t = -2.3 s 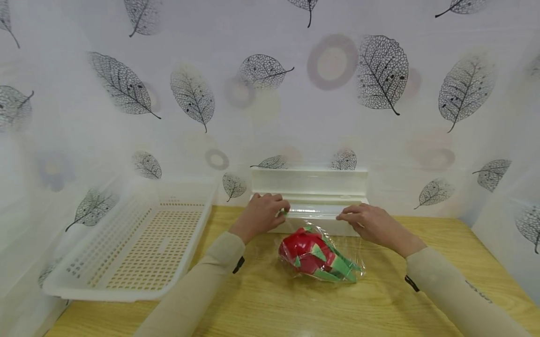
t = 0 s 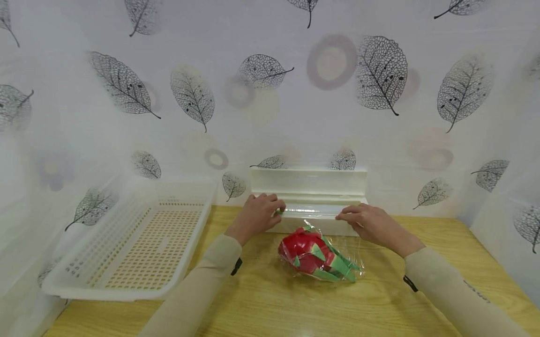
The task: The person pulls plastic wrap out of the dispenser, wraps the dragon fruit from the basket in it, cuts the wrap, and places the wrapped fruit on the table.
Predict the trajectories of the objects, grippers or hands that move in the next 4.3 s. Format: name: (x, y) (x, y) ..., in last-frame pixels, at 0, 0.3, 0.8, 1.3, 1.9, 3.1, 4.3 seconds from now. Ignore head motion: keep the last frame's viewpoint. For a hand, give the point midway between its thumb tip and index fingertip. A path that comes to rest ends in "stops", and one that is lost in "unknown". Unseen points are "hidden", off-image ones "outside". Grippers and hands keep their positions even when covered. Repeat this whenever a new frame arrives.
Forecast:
small green slide cutter: (279, 212) (278, 212) (277, 212) (274, 211) (273, 211) (271, 211) (265, 211)
left hand: (282, 215) (281, 215) (280, 215) (278, 215) (277, 215) (274, 215) (268, 213)

